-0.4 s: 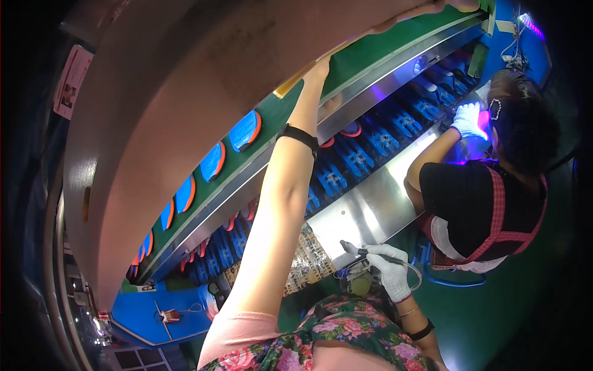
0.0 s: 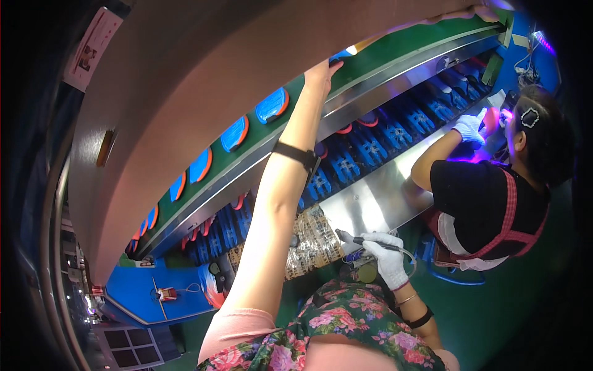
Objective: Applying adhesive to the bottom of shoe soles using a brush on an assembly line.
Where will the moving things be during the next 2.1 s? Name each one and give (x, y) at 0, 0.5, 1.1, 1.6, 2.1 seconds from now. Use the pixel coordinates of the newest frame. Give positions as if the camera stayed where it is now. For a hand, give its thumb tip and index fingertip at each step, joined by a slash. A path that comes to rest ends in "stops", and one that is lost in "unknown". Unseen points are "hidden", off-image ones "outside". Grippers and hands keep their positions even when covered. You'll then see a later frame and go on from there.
blue shoe sole with orange edge: (341, 55) (274, 182) (277, 266) (272, 261) (269, 260)
adhesive brush with black handle and tube: (365, 242) (337, 252) (277, 259) (259, 257) (249, 256)
left hand: (330, 43)/(329, 47) (274, 209)/(286, 188) (247, 265)/(282, 252) (243, 261)/(270, 241) (241, 262)/(272, 242)
right hand: (366, 245)/(365, 238) (338, 253)/(337, 247) (278, 266)/(275, 256) (258, 260)/(250, 253) (256, 267)/(246, 260)

